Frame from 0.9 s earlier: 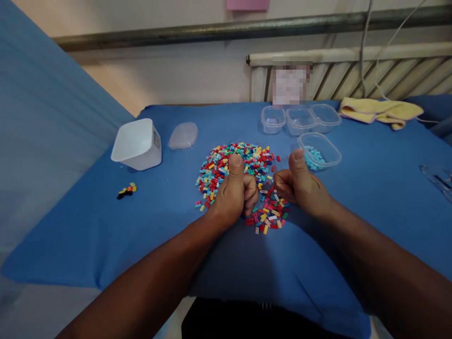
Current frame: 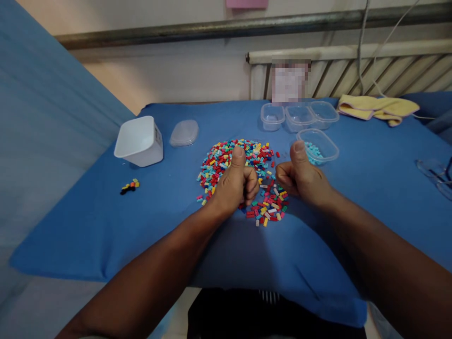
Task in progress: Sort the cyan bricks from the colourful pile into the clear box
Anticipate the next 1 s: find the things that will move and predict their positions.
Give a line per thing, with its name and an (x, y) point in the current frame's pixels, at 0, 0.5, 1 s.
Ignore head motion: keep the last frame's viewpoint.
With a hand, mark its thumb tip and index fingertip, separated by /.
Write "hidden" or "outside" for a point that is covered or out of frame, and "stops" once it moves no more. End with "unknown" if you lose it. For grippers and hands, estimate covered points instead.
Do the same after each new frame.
left hand: (237, 147)/(250, 190) (328, 289)/(301, 260) (345, 285)/(320, 267)
right hand: (299, 141)/(290, 185) (276, 182)/(276, 186) (302, 149)/(319, 132)

